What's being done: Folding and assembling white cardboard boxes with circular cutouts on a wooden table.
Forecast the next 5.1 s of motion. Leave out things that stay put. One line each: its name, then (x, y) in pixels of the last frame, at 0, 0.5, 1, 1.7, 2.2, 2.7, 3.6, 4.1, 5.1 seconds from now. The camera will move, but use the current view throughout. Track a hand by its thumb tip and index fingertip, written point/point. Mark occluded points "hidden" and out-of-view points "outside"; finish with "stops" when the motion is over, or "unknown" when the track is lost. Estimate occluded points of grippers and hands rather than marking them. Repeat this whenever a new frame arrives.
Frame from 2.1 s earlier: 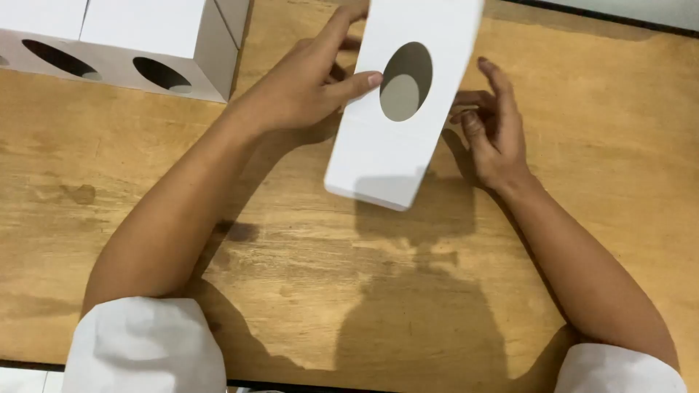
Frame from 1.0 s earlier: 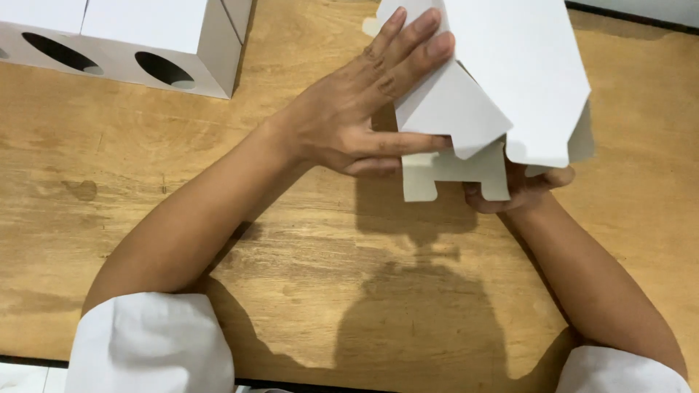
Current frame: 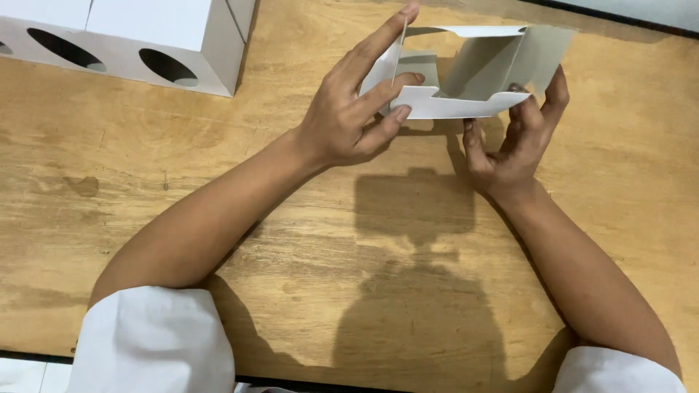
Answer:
white cardboard box with oval cutouts: (464, 71) (457, 73) (462, 68) (462, 56) (459, 33) outside outside (517, 13) outside
left hand: (407, 101)/(419, 82) (425, 106)/(411, 95) (430, 120)/(432, 93) (420, 81)/(419, 78) (423, 74)/(419, 61) unknown
right hand: (477, 118)/(512, 91) (467, 120)/(508, 99) (487, 131)/(554, 79) (479, 103)/(484, 78) (464, 99)/(494, 41) outside (546, 23)/outside outside outside

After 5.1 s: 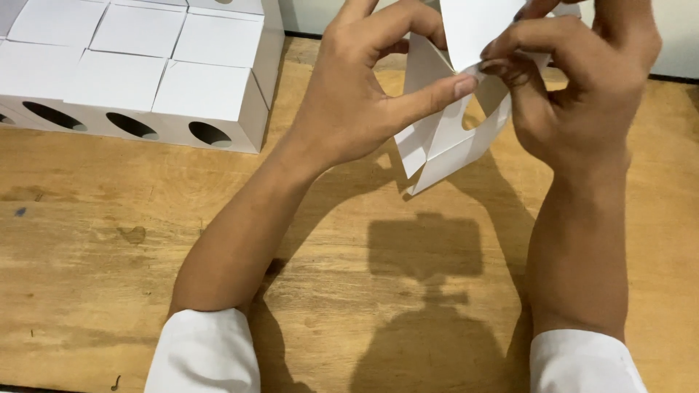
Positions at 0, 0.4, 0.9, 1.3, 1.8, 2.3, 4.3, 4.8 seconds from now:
white cardboard box with oval cutouts: (464, 82) (450, 74) (459, 75) (464, 61) (467, 68) (451, 63) (414, 57) (445, 103)
right hand: (524, 44)/(499, 54) (510, 25)/(503, 44) (511, 32)/(524, 38) (530, 10)/(535, 33) (518, 32)/(550, 29) (525, 24)/(521, 57) (453, 55)/outside (502, 81)/(505, 11)

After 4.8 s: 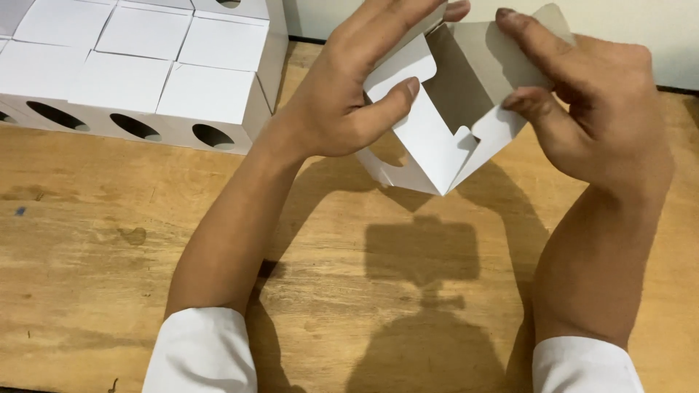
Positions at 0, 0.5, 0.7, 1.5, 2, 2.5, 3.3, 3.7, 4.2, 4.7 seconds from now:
white cardboard box with oval cutouts: (448, 109) (465, 61) (455, 54) (416, 35) (413, 32) (424, 32) (418, 48) (421, 41) (416, 40) (412, 42)
left hand: (415, 76)/(449, 0) (451, 46)/(397, 17) (462, 63)/(400, 3) (424, 28)/outside (430, 30)/outside (433, 29)/outside (460, 78)/outside (461, 79)/outside (455, 78)/outside (455, 79)/outside
right hand: (504, 89)/(507, 21) (518, 11)/(570, 33) (509, 17)/(535, 2) (449, 72)/(452, 33) (453, 71)/(445, 41) (450, 73)/(453, 35) (476, 35)/(488, 19) (527, 26)/(513, 32) (517, 40)/(495, 45) (514, 50)/(485, 50)

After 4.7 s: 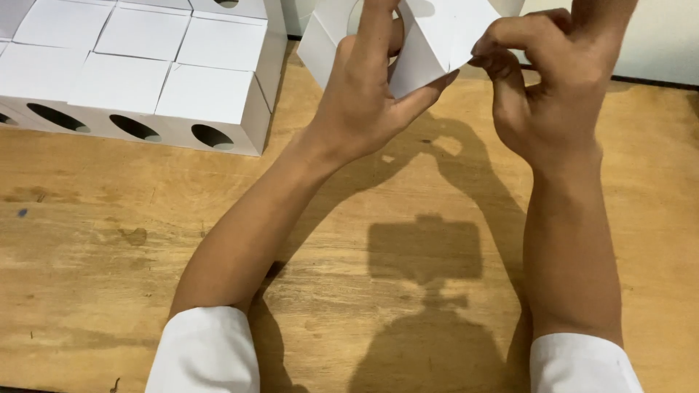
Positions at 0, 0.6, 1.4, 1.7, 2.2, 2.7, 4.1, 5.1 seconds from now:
white cardboard box with oval cutouts: (410, 39) (417, 40) (407, 41) (406, 40) (428, 45) (519, 72) (469, 115) (474, 108)
left hand: (453, 76)/outside (458, 77)/outside (447, 76)/outside (450, 72)/outside (460, 111)/(472, 30) (467, 146)/(480, 128) (434, 140)/(429, 133) (451, 138)/(432, 102)
right hand: (512, 46)/(483, 47) (559, 39)/(528, 35) (495, 55)/(468, 58) (495, 51)/(476, 51) (550, 3)/(557, 34) (609, 69)/(589, 61) (489, 150)/(470, 152) (522, 141)/(534, 133)

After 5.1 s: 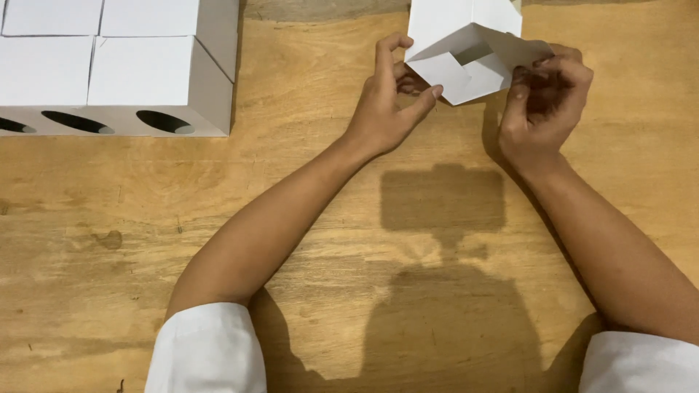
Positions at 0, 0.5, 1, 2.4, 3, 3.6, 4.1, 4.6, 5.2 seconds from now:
white cardboard box with oval cutouts: (464, 46) (439, 47) (436, 53) (442, 54) stops
left hand: (439, 88)/(412, 45) (443, 93)/(416, 35) (458, 116)/(458, 70) (450, 109)/(449, 72) (439, 90)/(428, 47) (432, 89)/(413, 45) (438, 93)/(417, 54) stops
right hand: (526, 82)/(540, 70) (487, 79)/(504, 56) (497, 83)/(492, 80) (510, 52)/(503, 65) (544, 32)/(529, 37) (461, 90)/(476, 76) (473, 80)/(499, 73) (465, 81)/(497, 68) (474, 75)/(483, 73)

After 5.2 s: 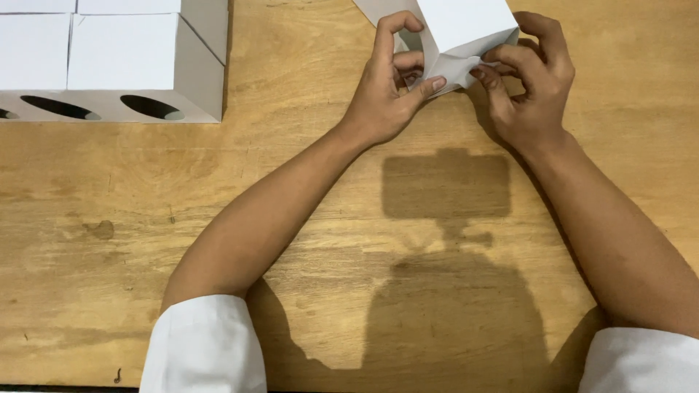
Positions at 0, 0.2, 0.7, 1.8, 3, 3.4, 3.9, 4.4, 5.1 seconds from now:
white cardboard box with oval cutouts: (453, 33) (453, 28) (456, 20) (462, 22) (450, 37) (447, 38) (449, 33) (452, 23) (480, 39)
left hand: (446, 80)/(420, 34) (445, 77)/(419, 31) (450, 83)/(423, 35) (446, 77)/(394, 3) (455, 84)/(466, 75) (445, 75)/(451, 56) (446, 71)/(445, 44) (426, 47)/outside (421, 80)/(471, 60)
right hand: (482, 57)/(491, 55) (490, 58)/(488, 56) (474, 64)/(528, 34) (503, 50)/(513, 22) (493, 54)/(480, 66) (496, 55)/(480, 60) (496, 52)/(490, 46) (507, 41)/(507, 43) (528, 64)/outside

